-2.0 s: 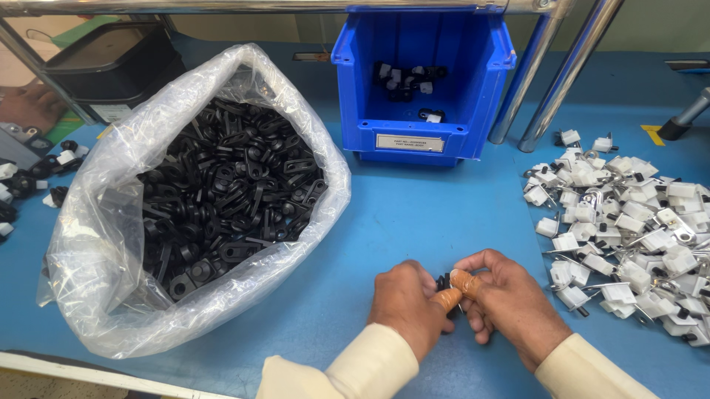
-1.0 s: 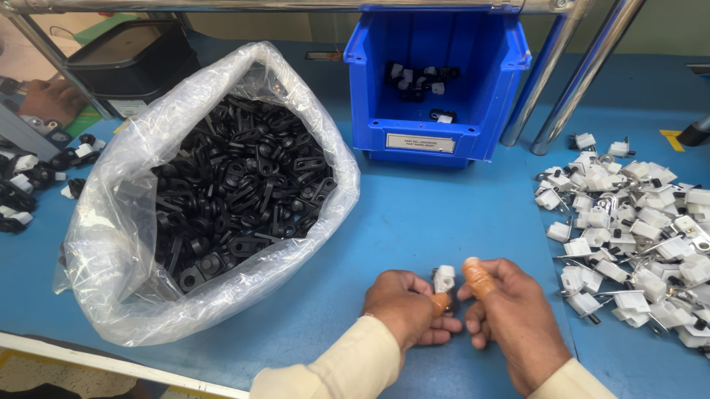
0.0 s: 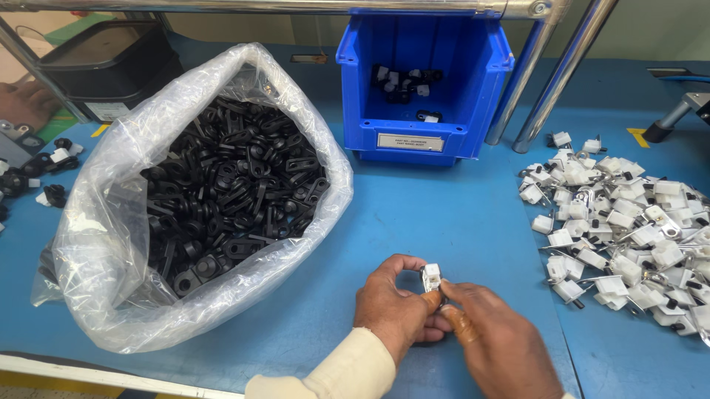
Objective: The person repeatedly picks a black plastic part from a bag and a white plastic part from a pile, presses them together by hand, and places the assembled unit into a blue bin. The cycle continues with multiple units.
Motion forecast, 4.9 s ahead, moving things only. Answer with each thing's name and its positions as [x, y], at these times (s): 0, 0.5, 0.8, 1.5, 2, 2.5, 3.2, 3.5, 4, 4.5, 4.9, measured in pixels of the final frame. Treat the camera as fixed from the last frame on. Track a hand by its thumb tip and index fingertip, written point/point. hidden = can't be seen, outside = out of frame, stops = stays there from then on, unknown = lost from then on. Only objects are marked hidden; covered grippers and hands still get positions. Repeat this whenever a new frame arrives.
white switch with black cover: [432, 280] [445, 277] [435, 274] [441, 299] [455, 289] [456, 293] [461, 287] [462, 292] [458, 288] [448, 284] [452, 297]
left hand: [438, 291]/[428, 269] [450, 292]/[441, 261] [439, 289]/[430, 264] [454, 304]/[440, 289] [444, 289]/[443, 287] [459, 298]/[450, 296] [459, 291]/[456, 296] [457, 281]/[462, 296] [453, 277]/[458, 290] [447, 273]/[449, 291] [449, 286]/[450, 296]
right hand: [459, 289]/[456, 276] [469, 283]/[458, 297] [459, 285]/[447, 297] [460, 289]/[458, 299] [486, 259]/[469, 281] [481, 268]/[470, 285] [481, 276]/[469, 288] [483, 273]/[470, 292] [476, 278]/[458, 298] [475, 301]/[454, 304] [479, 290]/[472, 275]

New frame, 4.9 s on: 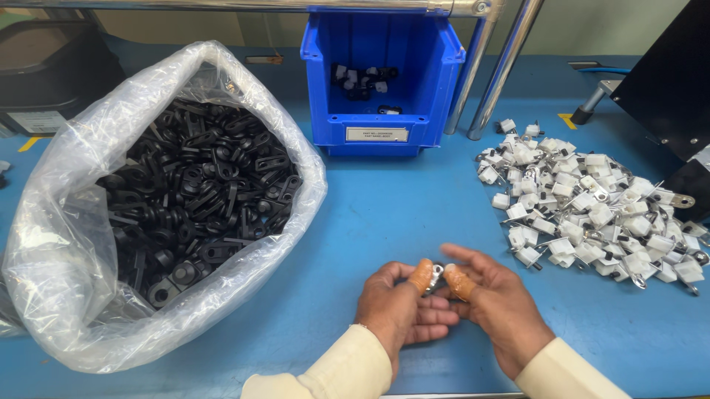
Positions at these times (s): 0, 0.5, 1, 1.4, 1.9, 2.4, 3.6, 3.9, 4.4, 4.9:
white switch with black cover: [433, 276] [425, 288] [338, 94] stops
white switch with metal tab: hidden hidden hidden hidden [455, 204] [458, 228] [440, 255] [433, 257] [428, 258] [425, 260]
left hand: [426, 268]/[428, 278] [417, 300]/[417, 292] [322, 240]/[322, 225] [267, 234]/[264, 217] [253, 177]/[251, 155] [277, 167]/[255, 169] [415, 262]/[406, 255] [417, 263]/[399, 261] [412, 261]/[400, 277] [400, 269]/[402, 278]
right hand: [453, 270]/[445, 257] [447, 282]/[435, 280] [483, 196]/[480, 186] [499, 177]/[489, 158] [454, 216]/[451, 199] [447, 237]/[458, 216] [440, 265]/[443, 243] [433, 267]/[437, 244] [429, 271]/[431, 247] [423, 270]/[423, 249]

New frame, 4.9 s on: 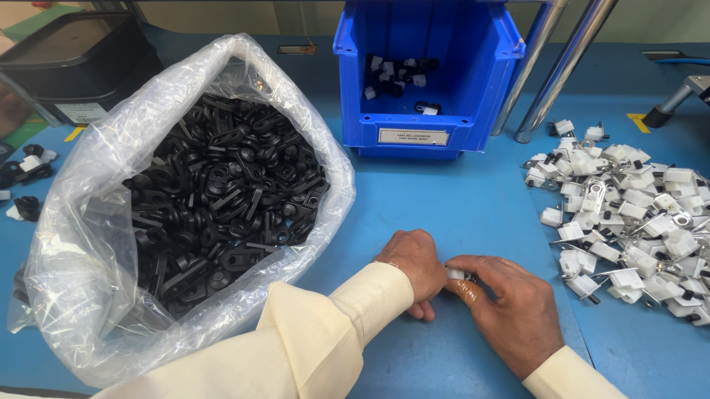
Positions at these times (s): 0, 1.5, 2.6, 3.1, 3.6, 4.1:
white switch with metal tab: [456, 274] [450, 259] [450, 260] [445, 263] [428, 259] [439, 270]
black plastic cover: hidden [448, 279] [440, 262] [437, 265] [427, 267] [443, 276]
left hand: [428, 281]/[429, 291] [441, 262]/[439, 279] [452, 276]/[431, 276] [454, 278]/[437, 281] [431, 275]/[419, 248] [449, 286]/[438, 258]
right hand: [453, 285]/[455, 262] [454, 263]/[447, 249] [451, 250]/[453, 258] [442, 249]/[444, 258] [451, 249]/[447, 271] [457, 259]/[453, 273]

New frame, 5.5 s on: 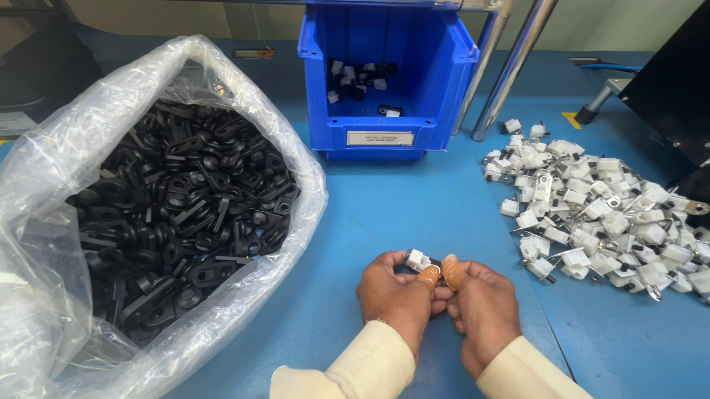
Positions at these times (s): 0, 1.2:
white switch with metal tab: [419, 262] [438, 266]
left hand: [432, 271]/[414, 256] [438, 276]/[432, 276]

